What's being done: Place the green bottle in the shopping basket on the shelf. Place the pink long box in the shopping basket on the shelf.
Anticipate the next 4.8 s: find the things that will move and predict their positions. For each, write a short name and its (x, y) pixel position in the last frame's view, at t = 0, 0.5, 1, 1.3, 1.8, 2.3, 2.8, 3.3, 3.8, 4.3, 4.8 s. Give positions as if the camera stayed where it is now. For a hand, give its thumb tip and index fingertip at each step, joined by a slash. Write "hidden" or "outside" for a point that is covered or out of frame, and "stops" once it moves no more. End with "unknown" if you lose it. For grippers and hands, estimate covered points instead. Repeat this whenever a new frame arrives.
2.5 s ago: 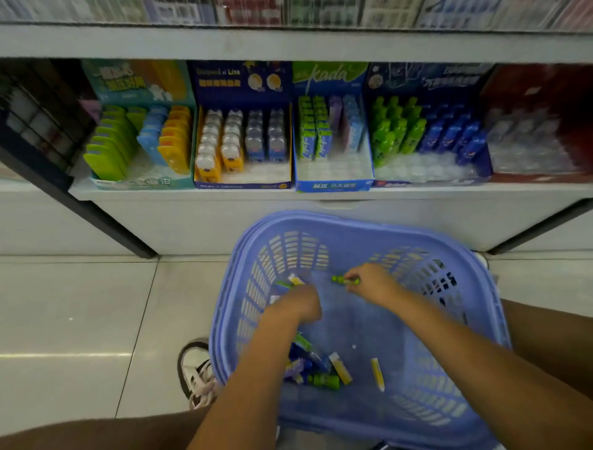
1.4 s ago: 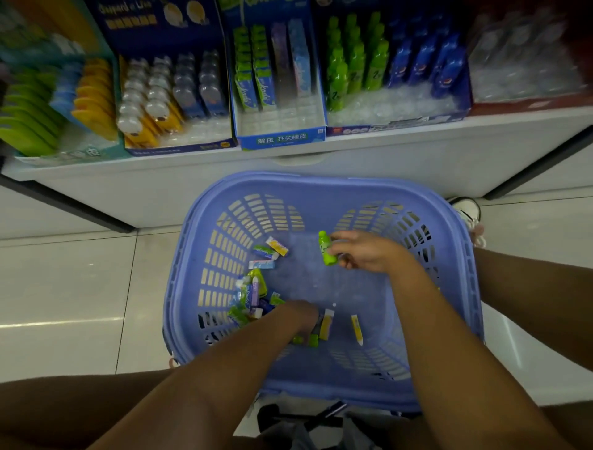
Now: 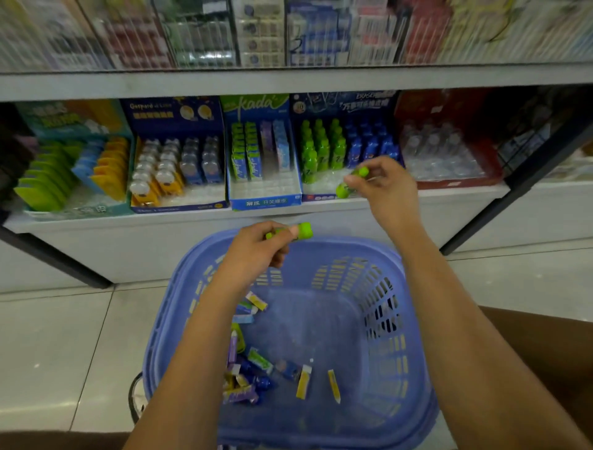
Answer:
green mini bottle: (351, 183) (326, 165) stops
green mini bottle: (291, 232) (264, 232) (283, 210) (307, 195) (342, 157) (341, 164) stops
yellow and purple long box: (334, 386) (334, 386) (334, 386) (334, 386) (334, 386) (334, 386) (334, 386) (334, 386) (334, 386) (305, 346) (269, 234)
yellow and purple long box: (304, 381) (304, 381) (304, 381) (304, 381) (304, 381) (304, 381) (304, 381) (304, 381) (293, 340) (281, 296) (239, 240)
left hand: (295, 230)/(294, 239) (271, 226)/(270, 231) (295, 225)/(286, 216) (314, 207)/(311, 197) (340, 217)/(327, 180) (337, 219)/(330, 182) (288, 348)/(286, 345) (275, 374)/(271, 367) (295, 361)/(288, 357) (284, 308)/(281, 309) (262, 239)/(266, 252)
right hand: (347, 176)/(358, 172) (319, 165)/(325, 150) (320, 164)/(334, 152) (309, 191)/(308, 181) (343, 157)/(346, 144) (340, 165)/(344, 151) (313, 322)/(324, 324) (299, 364)/(302, 367) (298, 351)/(300, 343) (308, 344)/(313, 347) (272, 237)/(267, 218)

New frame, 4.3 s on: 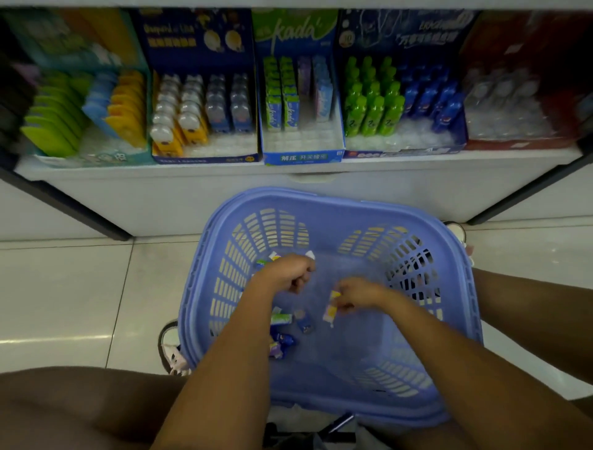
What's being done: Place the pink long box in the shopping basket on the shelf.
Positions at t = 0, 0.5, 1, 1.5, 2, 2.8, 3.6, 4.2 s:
yellow and purple long box: (332, 307) (310, 192) (312, 71) (322, 82) (304, 78) (299, 82) (303, 76) (305, 73)
yellow and purple long box: (309, 257) (272, 197) (254, 168) (240, 161) (244, 166) (267, 136) (306, 92) (307, 91)
left hand: (311, 270)/(309, 271) (300, 198)/(304, 213) (258, 150)/(274, 173) (230, 138)/(265, 161) (238, 149)/(269, 160) (265, 139)/(270, 136) (319, 166)/(306, 125) (296, 173)/(297, 177)
right hand: (334, 305)/(339, 309) (312, 196)/(307, 174) (314, 77)/(309, 64) (331, 46)/(322, 46) (312, 66)/(305, 62) (293, 72)/(299, 71) (303, 75)/(304, 76) (308, 121)/(317, 124)

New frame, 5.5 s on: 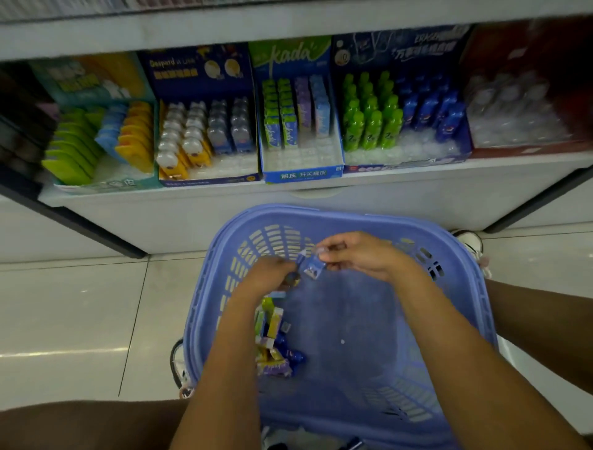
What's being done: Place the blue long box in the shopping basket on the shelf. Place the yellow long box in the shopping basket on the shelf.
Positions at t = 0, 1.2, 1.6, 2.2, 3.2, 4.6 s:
grey-blue bottle with clear cap: (314, 264) (212, 151) (214, 147) stops
green and blue long box: hidden (174, 195) (249, 160) (268, 129) (269, 137) (269, 137)
yellow and purple long box: (287, 275) (287, 275) (287, 275) (287, 275) (287, 275) (311, 102)
yellow and purple long box: (274, 325) (274, 325) (274, 325) (274, 325) hidden (283, 181)
left hand: (295, 269)/(293, 277) (176, 194)/(200, 190) (246, 174)/(250, 174) (289, 196)/(284, 162) (278, 311)/(275, 308) (268, 181)/(278, 191)
right hand: (320, 257)/(312, 250) (205, 158)/(210, 144) (267, 172)/(263, 162) (272, 131)/(271, 118) (296, 278)/(298, 264) (320, 88)/(322, 82)

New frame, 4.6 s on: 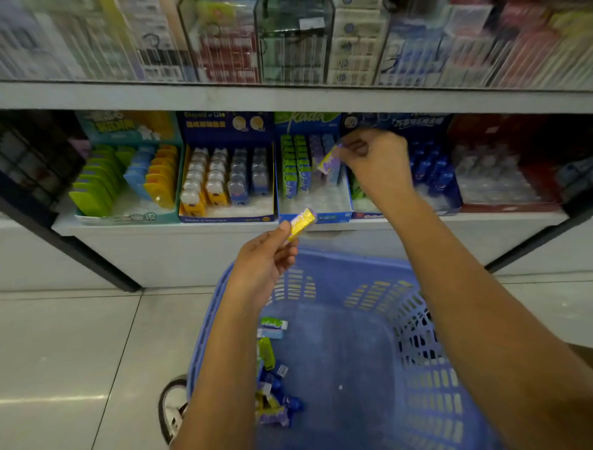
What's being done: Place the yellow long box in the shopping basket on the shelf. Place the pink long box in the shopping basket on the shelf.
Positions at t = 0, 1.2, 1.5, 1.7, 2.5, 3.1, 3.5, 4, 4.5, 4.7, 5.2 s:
yellow and purple long box: (330, 160) (318, 170) (319, 161) stops
yellow and purple long box: (299, 225) (300, 210) (307, 206) (320, 182) (322, 176) stops
green and blue long box: (272, 324) (272, 324) (272, 324) (272, 324) (272, 324) (272, 324) (272, 324) (294, 311) (314, 286) (315, 271) (287, 250)
light blue and pink long box: (270, 333) (270, 333) (270, 333) (270, 333) hidden hidden hidden hidden hidden (279, 268) (260, 242)
left hand: (288, 224)/(296, 233) (295, 222)/(299, 221) (290, 213)/(300, 217) (294, 208)/(313, 212) (323, 234)/(314, 197) (283, 315)/(283, 315) (270, 340)/(267, 322) (274, 332)/(270, 326) (304, 278)/(306, 286) (302, 256)/(306, 273) (290, 232)/(291, 240)
right hand: (338, 149)/(339, 144) (312, 165)/(314, 155) (311, 210)/(300, 186) (322, 189)/(320, 174) (319, 171)/(319, 161) (311, 316)/(313, 311) (301, 324)/(286, 309) (306, 316)/(308, 314) (322, 305)/(315, 303) (326, 288)/(312, 289) (292, 251)/(288, 229)

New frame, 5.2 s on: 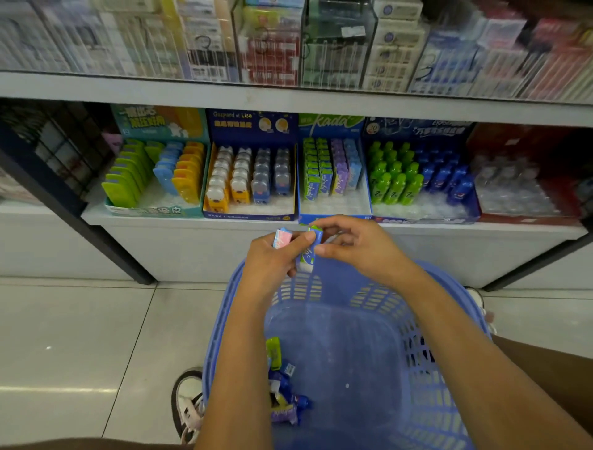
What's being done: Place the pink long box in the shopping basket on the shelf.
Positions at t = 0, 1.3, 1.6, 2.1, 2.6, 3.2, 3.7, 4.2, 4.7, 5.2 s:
green and blue long box: (309, 249) (326, 188) stops
light blue and pink long box: (282, 239) (314, 219) (364, 178) (356, 173) (354, 179) stops
yellow and purple long box: (284, 411) (284, 411) (284, 411) (284, 411) (284, 411) (284, 411) (279, 367) (274, 317) (278, 262) (268, 259)
green and blue long box: hidden hidden hidden hidden hidden hidden hidden (269, 377) (322, 226) (316, 194)
left hand: (312, 231)/(313, 239) (326, 215)/(321, 206) (343, 226)/(334, 194) (340, 236)/(332, 200) (339, 235)/(332, 200) (294, 358)/(292, 354) (277, 392)/(279, 384) (280, 312)/(276, 303) (277, 243)/(289, 250) (271, 251)/(280, 255)
right hand: (313, 250)/(311, 228) (317, 215)/(319, 207) (371, 172)/(371, 166) (359, 164)/(355, 157) (354, 175)/(354, 167) (329, 356)/(326, 349) (302, 355)/(296, 348) (272, 380)/(276, 367) (329, 225)/(331, 213) (315, 189)/(318, 181)

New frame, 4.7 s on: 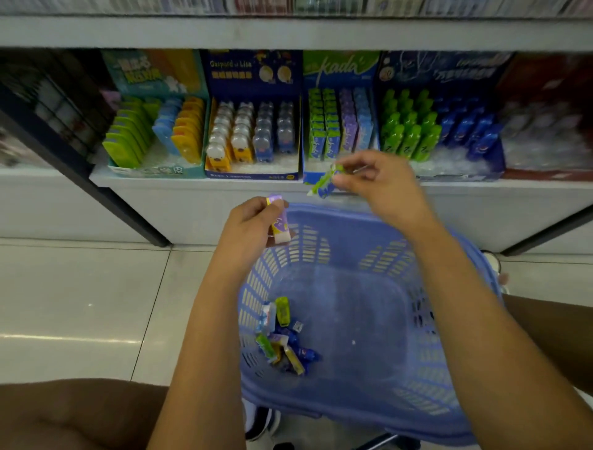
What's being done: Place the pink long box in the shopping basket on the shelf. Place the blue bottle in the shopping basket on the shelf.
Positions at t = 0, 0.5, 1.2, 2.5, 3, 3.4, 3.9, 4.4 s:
yellow and purple long box: (279, 220) (267, 217) (331, 163) (348, 142) stops
green and blue long box: (325, 182) (321, 149) stops
dark blue mini bottle: (308, 355) (308, 355) (308, 355) (308, 355) (330, 334) (347, 318) (385, 255) (464, 138)
dark blue mini bottle: (286, 335) (286, 335) (286, 335) (286, 335) (309, 312) (328, 294) (353, 270) (413, 198)
left hand: (277, 201)/(290, 208) (271, 209)/(281, 213) (325, 192)/(328, 176) (300, 275)/(305, 274) (288, 320)/(282, 321) (289, 323)/(285, 325) (350, 268)/(350, 272) (399, 191)/(406, 198)
right hand: (333, 181)/(335, 168) (319, 143)/(322, 134) (336, 155)/(342, 142) (323, 279)/(323, 272) (306, 353)/(305, 343) (350, 327)/(341, 318) (389, 255)/(380, 245) (469, 143)/(461, 125)

